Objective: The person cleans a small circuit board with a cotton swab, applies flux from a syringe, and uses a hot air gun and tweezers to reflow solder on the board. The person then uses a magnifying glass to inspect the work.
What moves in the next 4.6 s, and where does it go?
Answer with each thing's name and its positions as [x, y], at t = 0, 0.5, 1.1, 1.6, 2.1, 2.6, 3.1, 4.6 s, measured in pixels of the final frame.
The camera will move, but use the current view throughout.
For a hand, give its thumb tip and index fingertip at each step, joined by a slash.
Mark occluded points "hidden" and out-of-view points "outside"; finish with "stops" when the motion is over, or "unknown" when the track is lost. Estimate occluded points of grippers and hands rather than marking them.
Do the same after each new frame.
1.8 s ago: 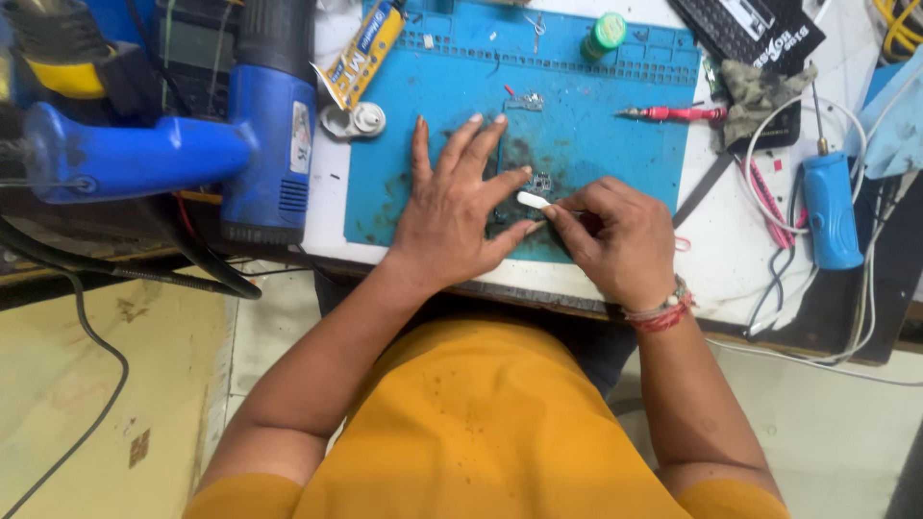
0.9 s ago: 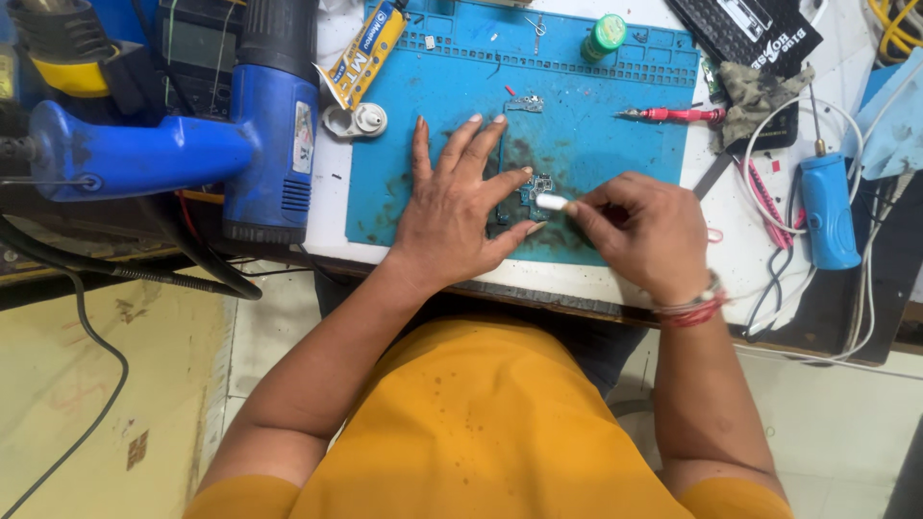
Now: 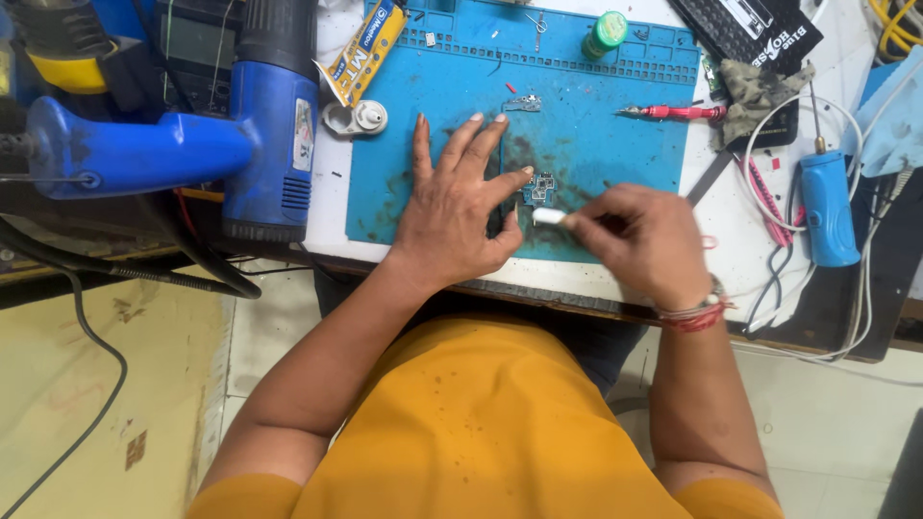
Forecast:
red and white toothbrush: [558, 218] [561, 214] [559, 195] [562, 202] [557, 202] [556, 206] [561, 211] [557, 214]
right hand: [568, 224]/[579, 220] [572, 220]/[586, 221] [565, 203]/[581, 206] [568, 209]/[584, 212] [560, 209]/[581, 213] [562, 214]/[582, 220] [568, 222]/[586, 225] [563, 223]/[582, 224]

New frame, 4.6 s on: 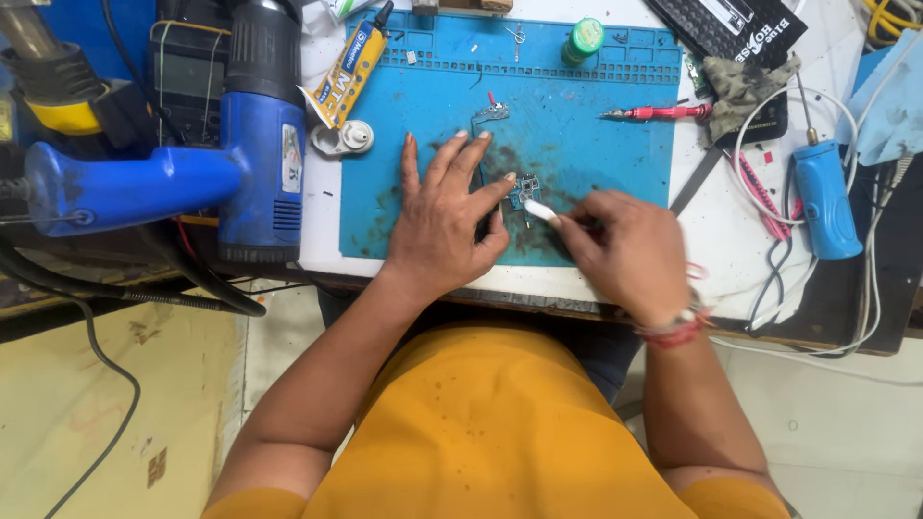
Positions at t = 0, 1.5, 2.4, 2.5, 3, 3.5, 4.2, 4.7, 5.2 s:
red and white toothbrush: [548, 215] [546, 200] [539, 200] [542, 230] [579, 176] [539, 152] [566, 157] [543, 155] [591, 195]
small blue circuit board: [524, 189] [524, 189] [524, 189] [524, 189] [510, 224] [516, 220] [516, 220] [516, 220] [529, 223]
left hand: [499, 222]/[510, 181] [503, 225]/[514, 185] [499, 227]/[507, 186] [498, 225]/[508, 184] [529, 234]/[506, 161] [530, 232]/[504, 160] [533, 233]/[505, 161] [531, 230]/[502, 156] [536, 260]/[520, 201]
right hand: [554, 223]/[573, 223] [551, 203]/[566, 212] [545, 207]/[560, 218] [546, 239]/[564, 245] [585, 182]/[598, 184] [546, 155]/[559, 159] [575, 161]/[588, 160] [547, 162]/[565, 162] [598, 199]/[613, 198]

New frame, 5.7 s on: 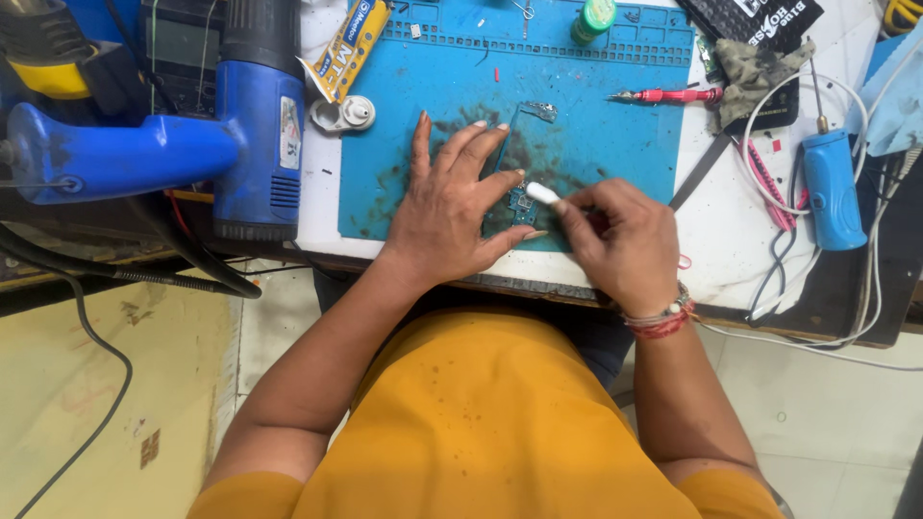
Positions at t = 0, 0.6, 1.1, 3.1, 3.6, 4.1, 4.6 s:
red and white toothbrush: [552, 198] [572, 224] [692, 160] stops
flux syringe: hidden hidden hidden hidden hidden outside [454, 108]
left hand: [533, 236]/[515, 179] [529, 236]/[513, 180] [520, 221]/[515, 162] unknown
right hand: [558, 205]/[572, 205] [584, 232]/[593, 225] [574, 205]/[600, 181] [565, 204]/[584, 190] stops

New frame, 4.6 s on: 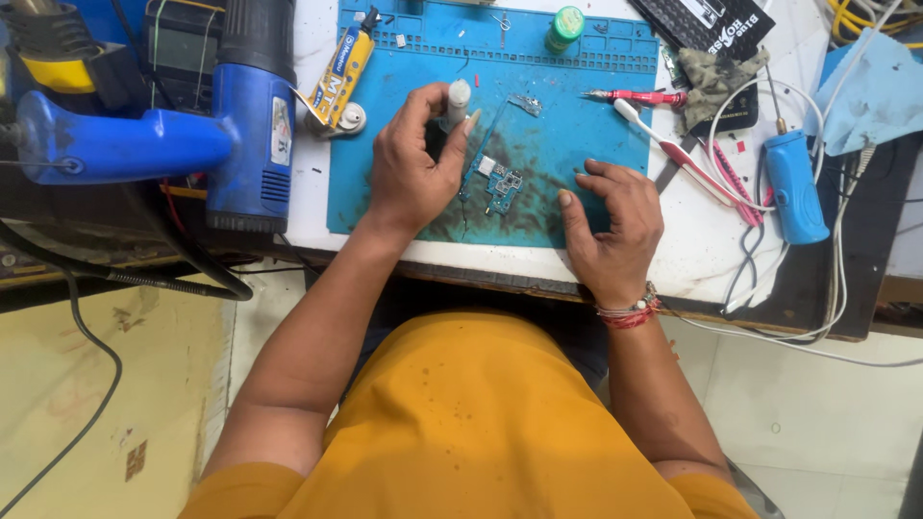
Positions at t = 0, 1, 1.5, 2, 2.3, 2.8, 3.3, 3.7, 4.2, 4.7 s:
flux syringe: [456, 107] [457, 111] [460, 110] [465, 110] [465, 107] [466, 112] [485, 101] [468, 114] stops
metal tweezers: hidden hidden hidden [702, 36] [702, 36] [702, 36] [736, 31] [593, 167] [563, 143] [550, 143]
dirty grey rag: [717, 81] [717, 81] [880, 27] hidden hidden hidden hidden [800, 105] stops
black card with gold star logo: [736, 112] [736, 112] [736, 112] [873, 36] [831, 29] [783, 20] [777, 42] [773, 55] stops
left hand: [471, 121]/[454, 95] [476, 130]/[460, 94] [476, 129]/[465, 94] [475, 128]/[465, 98] [478, 126]/[466, 97] [478, 129]/[465, 95] [470, 131]/[465, 89] [470, 133]/[457, 107] stops
right hand: [565, 193]/[582, 183] [638, 134]/[660, 124] [740, 99]/[828, 38] [853, 59]/[891, 22] [711, 64]/[729, 63] [714, 47]/[731, 41] [730, 48]/[743, 21] [579, 163]/[583, 147] [527, 139]/[536, 106] [519, 137]/[525, 108]

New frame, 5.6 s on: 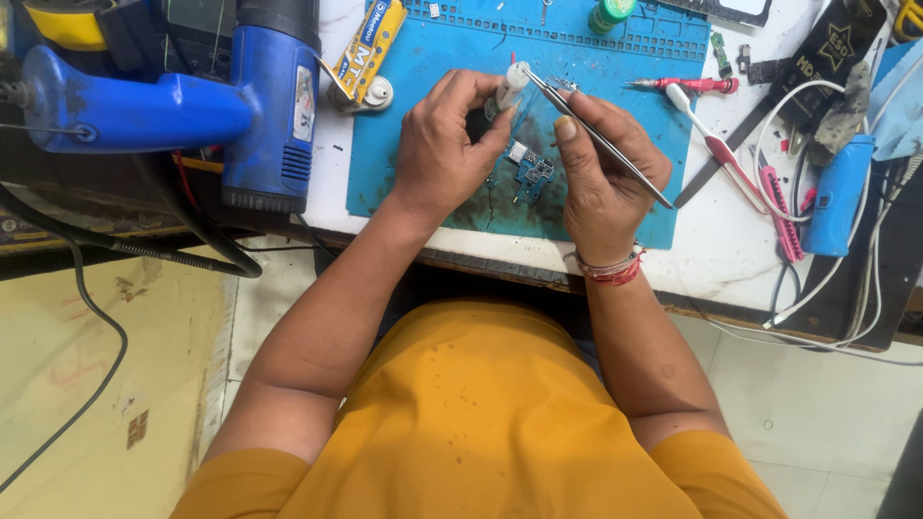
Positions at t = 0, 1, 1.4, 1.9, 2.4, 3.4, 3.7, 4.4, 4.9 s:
flux syringe: [511, 88] [475, 18] [476, 26] stops
metal tweezers: [598, 138] [640, 185] [622, 195] [617, 192] stops
blue heat gun: [242, 110] [242, 110] [242, 110] [242, 110] [242, 110] [242, 110] [242, 110] [276, 105] [337, 80]
left hand: [514, 110]/[501, 91] [489, 84]/[475, 29] [543, 186]/[530, 135] [544, 183]/[530, 138] [541, 183]/[528, 137] [541, 182]/[525, 136] [523, 191]/[517, 146] [328, 183]/[249, 148] [358, 167]/[303, 126]
right hand: [566, 126]/[578, 99] [615, 168]/[614, 152] [594, 180]/[601, 174] [588, 178]/[593, 170] [586, 177]/[592, 170] [588, 178]/[595, 173] [592, 172]/[603, 164] [586, 178]/[596, 168] [584, 177]/[595, 167]

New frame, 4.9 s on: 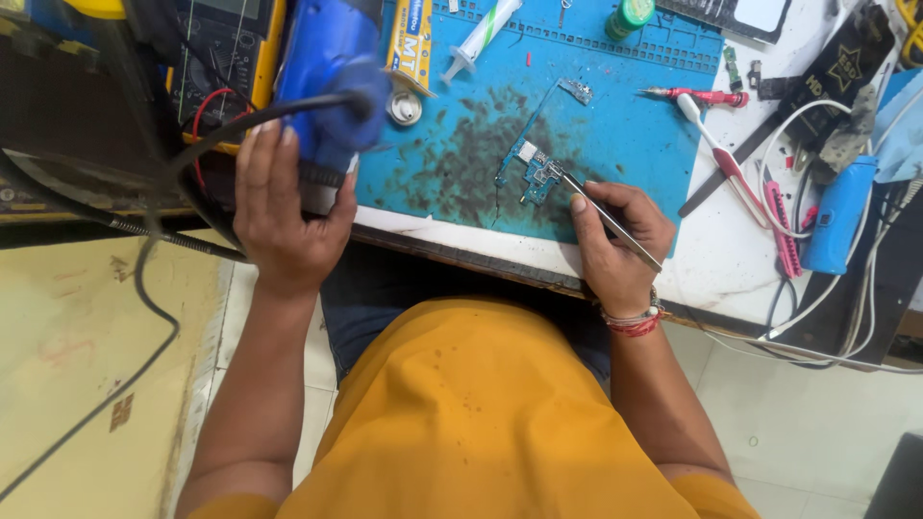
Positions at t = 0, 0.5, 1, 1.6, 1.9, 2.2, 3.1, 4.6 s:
metal tweezers: [607, 218] [603, 215] [600, 213] [602, 216] [600, 216] [599, 218] [548, 270] [573, 242]
blue heat gun: [329, 84] [337, 24] [341, 43] [341, 43] [341, 43] [341, 43] [341, 43] [362, 51]
black and yellow hot air wand: [95, 9] [95, 9] [111, 43] [127, 74] [135, 92] [121, 89] [566, 225] [579, 189]
left hand: [347, 176]/[290, 135] [364, 72]/[281, 11] [111, 149]/[51, 118] [231, 135]/[219, 108] [191, 108]/[165, 113] [151, 92]/[138, 99] [487, 299]/[489, 231] [420, 104]/[335, 70]
right hand: [579, 199]/[591, 189] [574, 196]/[587, 187] [573, 194]/[584, 185] [573, 194]/[585, 187] [571, 197]/[582, 187] [569, 197]/[581, 188] [521, 252]/[542, 249] [529, 217]/[556, 216]

